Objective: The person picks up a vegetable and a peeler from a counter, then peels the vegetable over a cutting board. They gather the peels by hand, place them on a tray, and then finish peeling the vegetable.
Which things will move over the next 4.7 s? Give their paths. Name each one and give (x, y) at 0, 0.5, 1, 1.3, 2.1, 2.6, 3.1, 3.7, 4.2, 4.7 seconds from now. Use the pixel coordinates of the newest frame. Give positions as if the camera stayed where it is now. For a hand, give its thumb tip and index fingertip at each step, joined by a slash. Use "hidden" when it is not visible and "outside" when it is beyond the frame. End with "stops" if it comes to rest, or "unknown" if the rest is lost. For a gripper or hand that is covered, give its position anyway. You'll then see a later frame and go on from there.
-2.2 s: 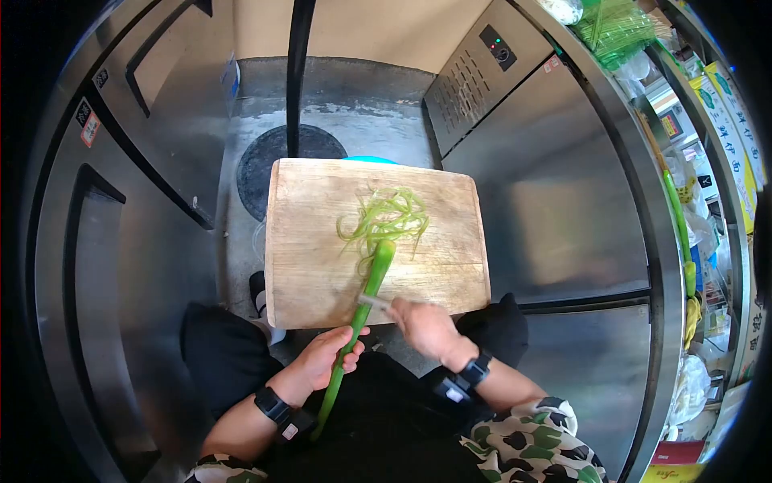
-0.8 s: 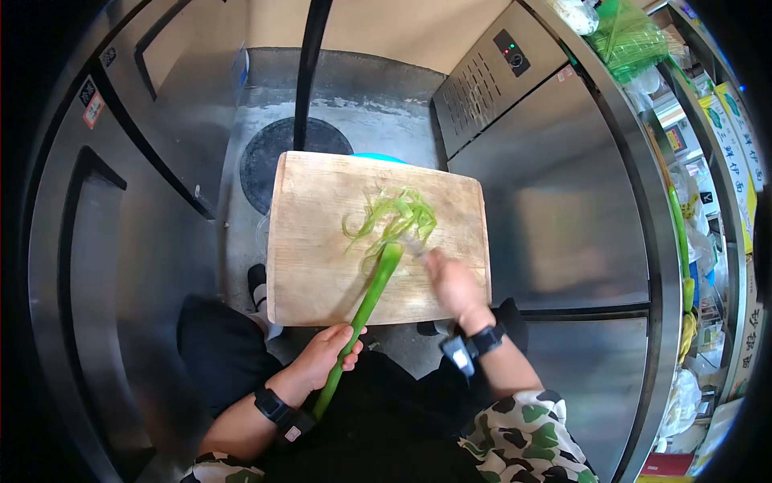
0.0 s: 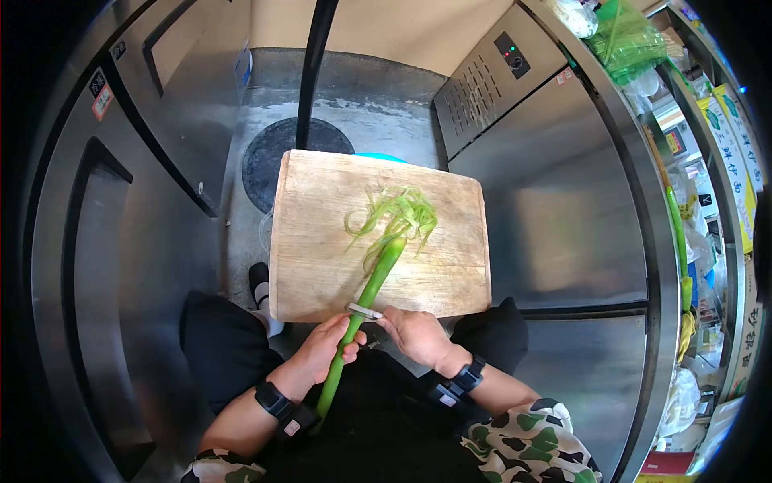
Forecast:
metal vegetable peeler: (368, 313) (401, 288) (442, 224) (375, 289) (418, 221) (380, 287) (426, 259) (421, 229) (423, 234) (413, 270)
left hand: (346, 318)/(359, 322) (354, 318)/(370, 321) (351, 317)/(369, 322) (348, 317)/(366, 322) (351, 318)/(370, 323) (356, 324)/(361, 324) (354, 319)/(367, 323) (353, 321)/(367, 326) (354, 322)/(368, 327) (357, 322)/(375, 326)
right hand: (387, 317)/(394, 316) (411, 297)/(415, 300) (442, 242)/(446, 250) (394, 294)/(399, 294) (428, 236)/(433, 242) (401, 293)/(407, 291) (438, 272)/(437, 284) (427, 237)/(431, 245) (433, 246)/(438, 254) (424, 283)/(422, 297)

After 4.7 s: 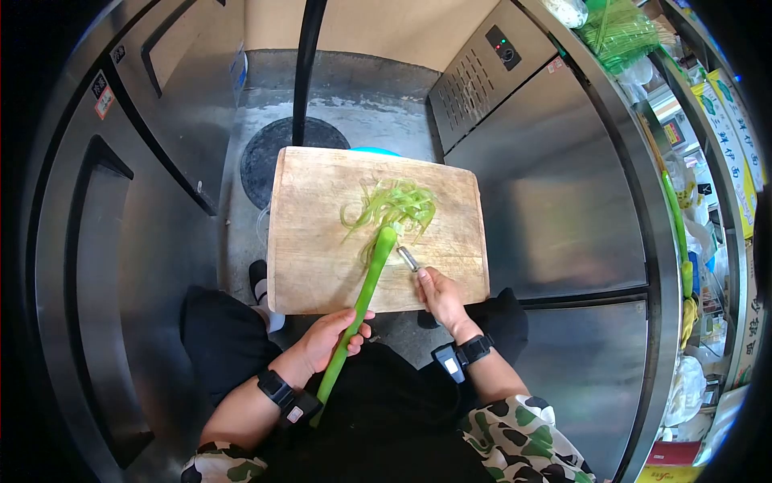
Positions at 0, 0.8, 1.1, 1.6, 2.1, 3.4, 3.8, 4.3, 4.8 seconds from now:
slender green celtuce stalk: (356, 320) (360, 325) (360, 325) (354, 322) (347, 313) (374, 238) (403, 263) (377, 281) (355, 286)
metal vegetable peeler: (409, 260) (398, 267) (397, 243) (389, 249) (418, 244) (453, 258) (448, 280) (411, 301) (448, 287)
left hand: (353, 312)/(371, 316) (353, 309)/(374, 311) (355, 311)/(374, 311) (358, 323)/(358, 318) (361, 331)/(352, 318) (382, 233)/(377, 216) (390, 251)/(375, 239) (379, 278)/(364, 261) (377, 299)/(366, 279)
right hand: (420, 272)/(419, 286) (409, 279)/(410, 284) (410, 255)/(416, 260) (403, 256)/(413, 263) (428, 253)/(432, 259) (450, 273)/(448, 279) (450, 299)/(442, 296) (412, 335)/(409, 320) (458, 301)/(459, 298)

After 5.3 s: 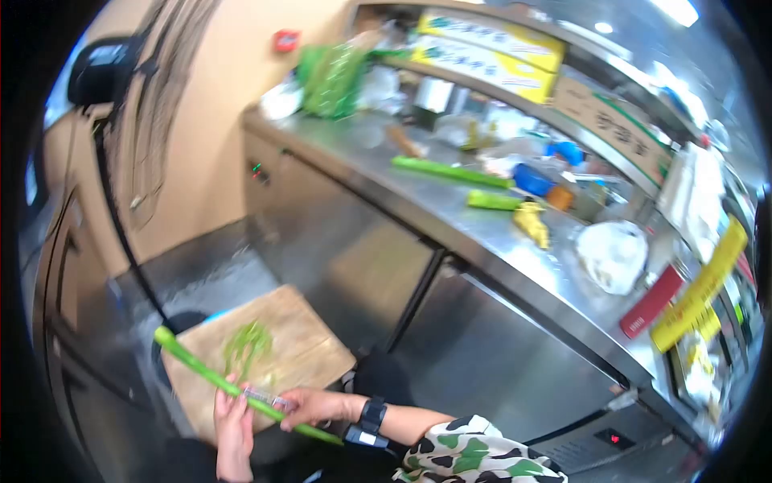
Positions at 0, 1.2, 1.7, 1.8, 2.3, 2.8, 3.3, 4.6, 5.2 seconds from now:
slender green celtuce stalk: (245, 396) (571, 244) stops
thick green celtuce stalk: (452, 173) (452, 173) (452, 173) (449, 173) (420, 176) (293, 197) (261, 393) (279, 418) (273, 405)
metal vegetable peeler: (268, 398) (468, 185) (437, 151) (430, 143) (390, 105) outside (289, 269) (296, 345) (281, 368)
left hand: (244, 396)/(230, 375) (227, 411)/(226, 407) unknown
right hand: (285, 426)/(277, 416) (488, 195)/(485, 195) unknown

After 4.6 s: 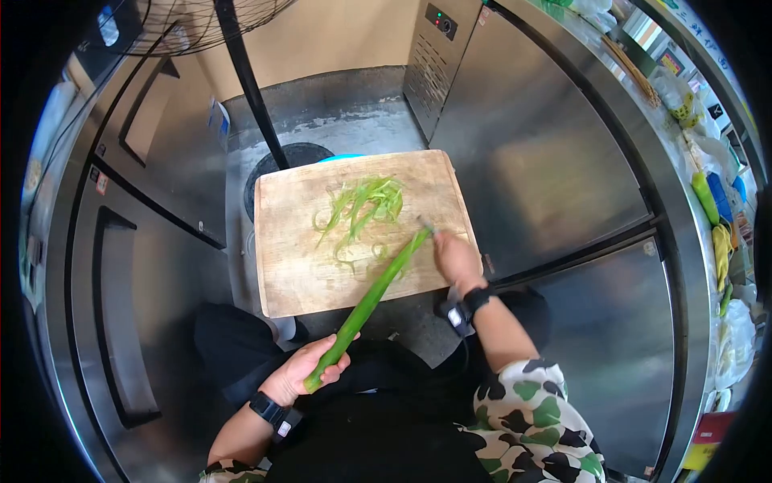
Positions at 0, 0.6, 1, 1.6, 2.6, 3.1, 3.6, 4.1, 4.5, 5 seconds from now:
thick green celtuce stalk: (365, 309) (367, 292) (364, 291) (357, 294) (349, 304) (345, 306) (348, 308) (347, 304) (343, 302) (323, 295)
metal vegetable peeler: (427, 226) (398, 246) (396, 280) hidden (389, 245) (362, 302) (371, 291) (435, 226) (416, 218) (418, 232)
left hand: (333, 336)/(355, 336) (331, 323)/(358, 325) (333, 320)/(358, 318) (318, 322)/(345, 321) (319, 330)/(346, 331) (318, 326)/(345, 325) (322, 332)/(339, 331) (327, 338)/(336, 324) (312, 340)/(328, 326) (288, 345)/(309, 338)
right hand: (438, 236)/(442, 244) (410, 255)/(415, 261) (414, 289)/(417, 291) (428, 254)/(428, 258) (399, 253)/(408, 261) (379, 308)/(386, 310) (390, 301)/(398, 301) (442, 226)/(450, 236) (426, 227)/(430, 235) (425, 244)/(429, 249)

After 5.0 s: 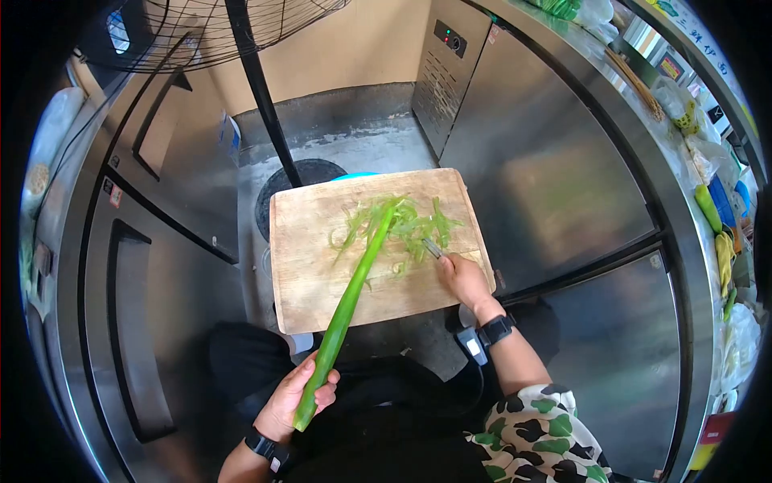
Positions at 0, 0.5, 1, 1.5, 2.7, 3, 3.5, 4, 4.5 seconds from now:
thick green celtuce stalk: (345, 313) (337, 316) (333, 313) (345, 318) (352, 366) (344, 361) (344, 349) stops
metal vegetable peeler: (434, 250) (376, 292) (418, 231) (352, 266) (371, 341) (389, 278) (407, 260) (387, 269) (386, 256)
left hand: (310, 363)/(331, 355) (314, 353)/(343, 339) (305, 351)/(333, 338) (306, 343)/(333, 328) (350, 360)/(364, 348) (344, 355)/(357, 344) (343, 347)/(356, 334) stops
right hand: (442, 262)/(444, 267) (393, 307)/(400, 310) (427, 243)/(434, 247) (372, 285)/(365, 262) (387, 349)/(396, 349) (402, 290)/(411, 293) (414, 270)/(422, 278) (397, 276)/(406, 282) (397, 267)/(408, 273)

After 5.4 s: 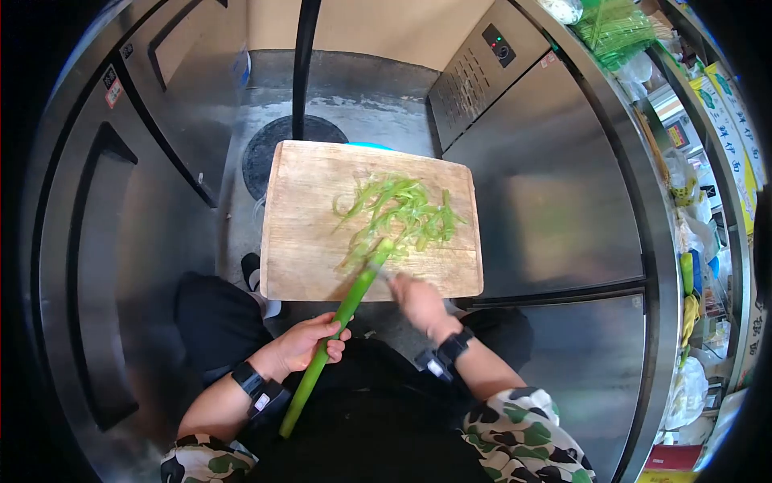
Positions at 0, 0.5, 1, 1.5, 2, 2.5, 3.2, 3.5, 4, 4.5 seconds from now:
thick green celtuce stalk: (333, 333) (336, 331) (340, 331) (344, 327) stops
metal vegetable peeler: (384, 273) (364, 283) (356, 315) (367, 303) (390, 267) (411, 267) (393, 267) (402, 276) (414, 264) (436, 233)
right hand: (395, 281)/(404, 287) (382, 294)/(389, 294) (371, 324)/(379, 325) (385, 311)/(393, 312) (407, 289)/(412, 288) (423, 280)/(429, 286) (404, 281)/(410, 284) (414, 288)/(420, 293) (427, 276)/(431, 282) (444, 246)/(452, 256)

